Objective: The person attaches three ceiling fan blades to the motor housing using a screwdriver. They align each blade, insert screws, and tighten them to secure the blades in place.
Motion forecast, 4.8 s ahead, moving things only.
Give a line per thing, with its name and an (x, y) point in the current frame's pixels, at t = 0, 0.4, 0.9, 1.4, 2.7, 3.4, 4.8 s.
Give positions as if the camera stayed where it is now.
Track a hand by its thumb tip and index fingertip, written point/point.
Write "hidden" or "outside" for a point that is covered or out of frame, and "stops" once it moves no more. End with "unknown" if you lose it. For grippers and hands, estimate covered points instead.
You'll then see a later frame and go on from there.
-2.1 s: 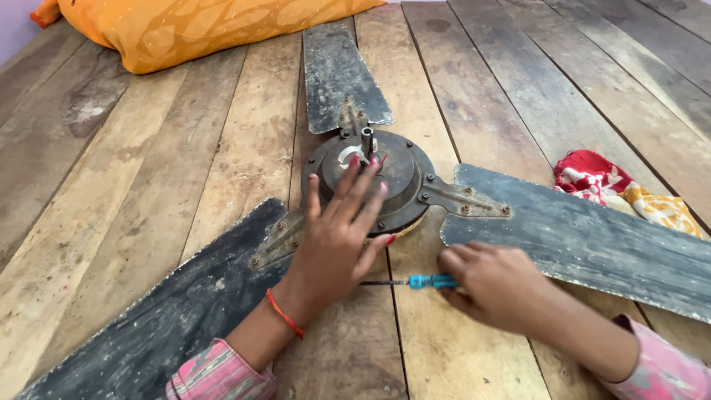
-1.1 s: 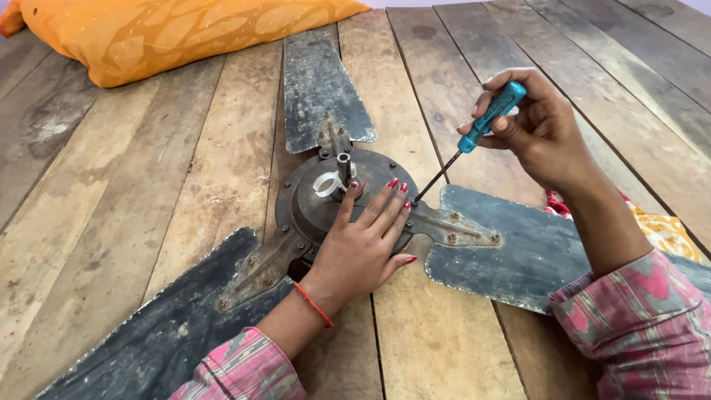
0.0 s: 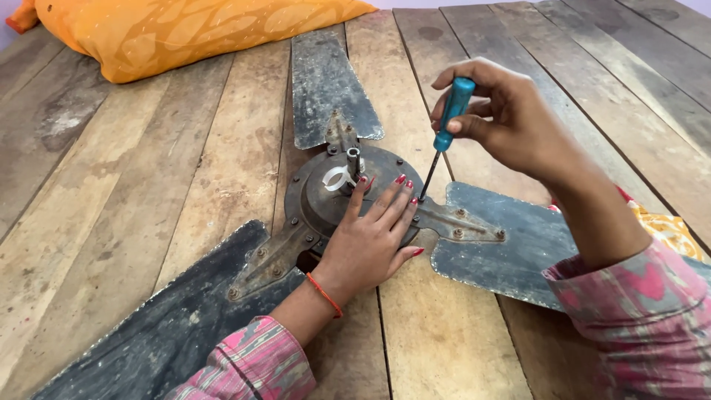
blue-handled screwdriver: (444, 138) (442, 134) (450, 132) (469, 149) (451, 149) (453, 144) (305, 181)
left hand: (419, 250)/(409, 199) (421, 251)/(411, 200) (420, 250)/(409, 198) (417, 250)/(404, 203) (416, 249)/(409, 196) (409, 261)/(402, 199) (339, 275)/(297, 209)
right hand: (442, 123)/(434, 84) (435, 110)/(454, 74) (444, 105)/(475, 72) (480, 128)/(483, 89) (447, 126)/(476, 95) (455, 113)/(481, 76) (302, 171)/(275, 123)

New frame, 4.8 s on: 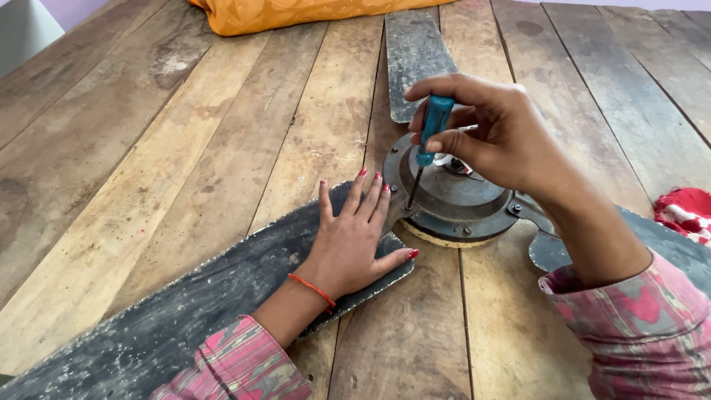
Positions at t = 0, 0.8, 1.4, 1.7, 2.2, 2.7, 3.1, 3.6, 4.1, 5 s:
blue-handled screwdriver: (425, 153) (433, 132) (437, 125) (436, 125) (416, 123) (407, 126) (478, 37) (504, 59) (488, 70) (474, 64)
left hand: (414, 256)/(382, 186) (416, 256)/(383, 187) (416, 256)/(383, 186) (416, 256)/(383, 186) (416, 255)/(383, 186) (416, 257)/(382, 189) (414, 232)/(376, 170) (438, 208)/(411, 139) stops
right hand: (424, 144)/(411, 94) (434, 107)/(437, 60) (453, 104)/(456, 57) (451, 105)/(451, 57) (415, 106)/(417, 54) (404, 116)/(397, 51) (507, 12)/outside (520, 39)/outside (495, 52)/(505, 17) (474, 52)/(483, 2)

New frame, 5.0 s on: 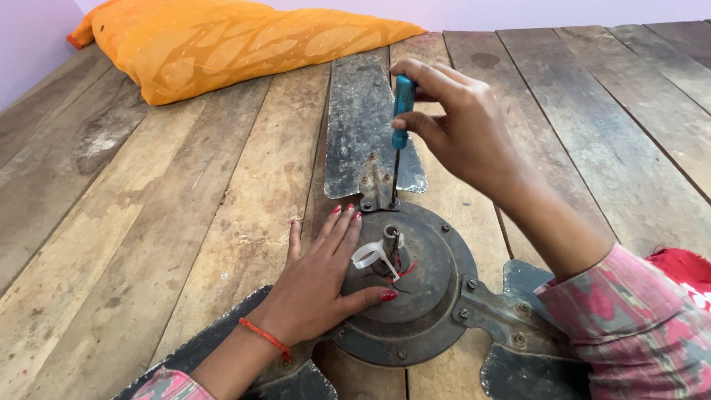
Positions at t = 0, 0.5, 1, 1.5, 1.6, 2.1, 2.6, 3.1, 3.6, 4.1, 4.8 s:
blue-handled screwdriver: (400, 138) (396, 138) (395, 134) (397, 132) (394, 131) (399, 132) (401, 135) (409, 121) (402, 124) (404, 122) (368, 132)
left hand: (388, 298)/(352, 214) (389, 293)/(352, 212) (392, 293)/(352, 212) (392, 291)/(355, 212) (393, 291)/(354, 212) (392, 291)/(355, 214) (392, 291)/(355, 214) (394, 295)/(356, 214) (401, 286)/(359, 210) stops
right hand: (399, 123)/(396, 72) (383, 113)/(413, 83) (394, 111)/(381, 60) (383, 111)/(386, 59) (384, 113)/(379, 61) (379, 102)/(400, 72) (381, 123)/(398, 60) (412, 102)/(415, 48) (404, 106)/(403, 61) (401, 102)/(406, 59) (358, 113)/(346, 66)

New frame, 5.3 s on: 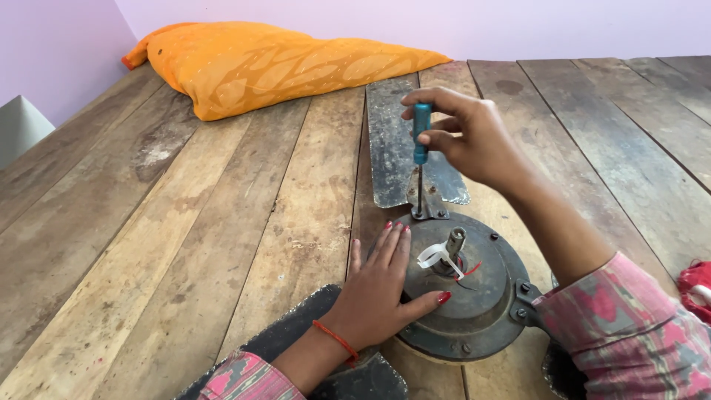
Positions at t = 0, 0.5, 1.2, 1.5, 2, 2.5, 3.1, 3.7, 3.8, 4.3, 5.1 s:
blue-handled screwdriver: (421, 154) (435, 150) (436, 152) (463, 153) (567, 211) (564, 227) (567, 225) (545, 217) (545, 218) (548, 219) (546, 246)
left hand: (442, 299)/(402, 229) (444, 298)/(403, 227) (440, 295)/(400, 225) (439, 293)/(392, 222) (488, 330)/(479, 253) (491, 343)/(484, 281) (488, 342)/(479, 280) stops
right hand: (416, 135)/(401, 102) (431, 135)/(430, 96) (427, 129)/(450, 100) (463, 132)/(480, 99) (581, 184)/(604, 141) (585, 216)/(587, 168) (583, 205)/(589, 160) (544, 203)/(553, 147) (544, 200)/(557, 148) (542, 199)/(570, 150) (558, 231)/(559, 179)

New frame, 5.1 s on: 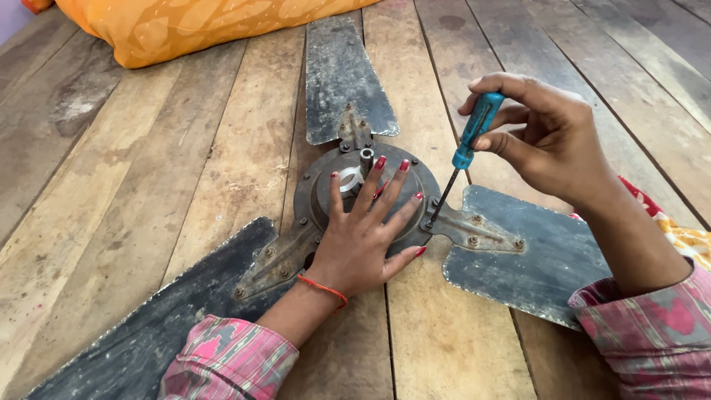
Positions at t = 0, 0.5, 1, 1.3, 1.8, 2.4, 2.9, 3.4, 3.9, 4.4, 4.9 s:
blue-handled screwdriver: (464, 156) (466, 156) (462, 158) (454, 151) (459, 144) (481, 147) (449, 151) (355, 173) (358, 168) (336, 173) (323, 177)
right hand: (475, 140)/(474, 87) (487, 136)/(482, 92) (482, 140)/(473, 98) (463, 127)/(455, 86) (460, 121)/(461, 69) (487, 130)/(501, 74) (464, 130)/(470, 71) (360, 155)/(361, 92) (359, 147)/(364, 92) (340, 156)/(316, 94) (328, 155)/(288, 120)

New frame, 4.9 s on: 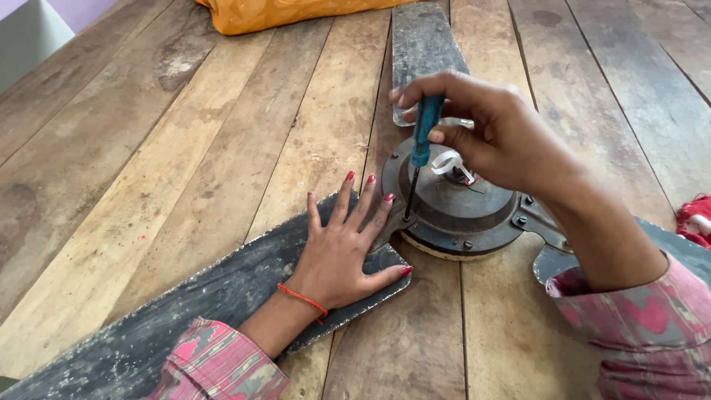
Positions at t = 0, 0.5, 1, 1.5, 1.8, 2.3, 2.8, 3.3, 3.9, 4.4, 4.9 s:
blue-handled screwdriver: (420, 153) (446, 150) (427, 147) (430, 147) (428, 152) (445, 141) (442, 126) (437, 127) (407, 121) (396, 128) (399, 122)
right hand: (426, 133)/(400, 96) (449, 131)/(454, 91) (434, 131)/(407, 85) (423, 125)/(432, 77) (435, 140)/(426, 70) (458, 122)/(460, 74) (461, 101)/(472, 58) (445, 100)/(457, 62) (399, 99)/(389, 38) (375, 107)/(378, 55) (393, 101)/(380, 69)

